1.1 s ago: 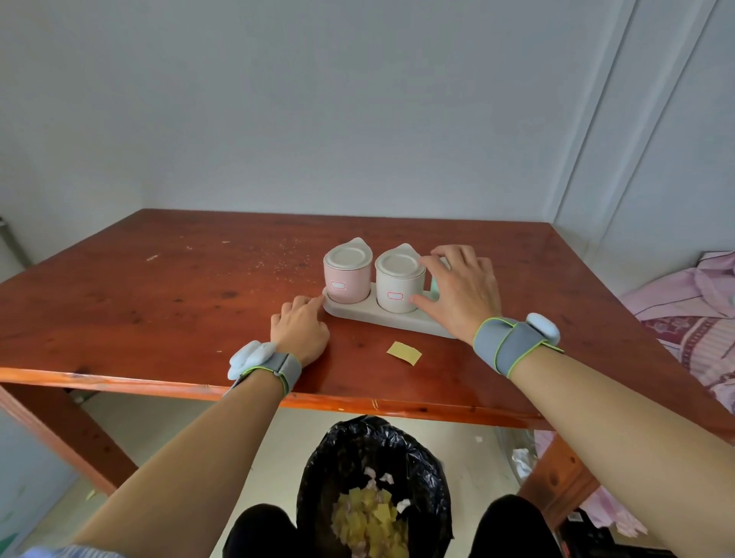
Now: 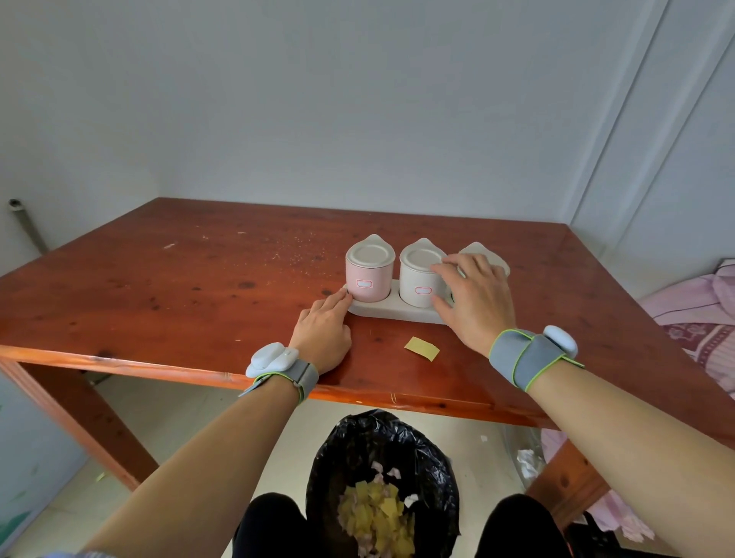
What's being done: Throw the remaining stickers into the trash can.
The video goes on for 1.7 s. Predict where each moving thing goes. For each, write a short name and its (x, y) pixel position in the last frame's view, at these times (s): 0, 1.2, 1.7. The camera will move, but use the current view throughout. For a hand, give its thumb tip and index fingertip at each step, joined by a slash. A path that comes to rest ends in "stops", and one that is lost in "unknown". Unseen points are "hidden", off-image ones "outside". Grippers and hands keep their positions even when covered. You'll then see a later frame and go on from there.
yellow sticker sheet: (421, 347) (387, 480) hidden
left hand: (341, 323)/(351, 289) (354, 344)/(348, 334) (354, 341)/(346, 337)
right hand: (438, 297)/(437, 272) (391, 470)/(380, 480) (396, 498)/(387, 493)

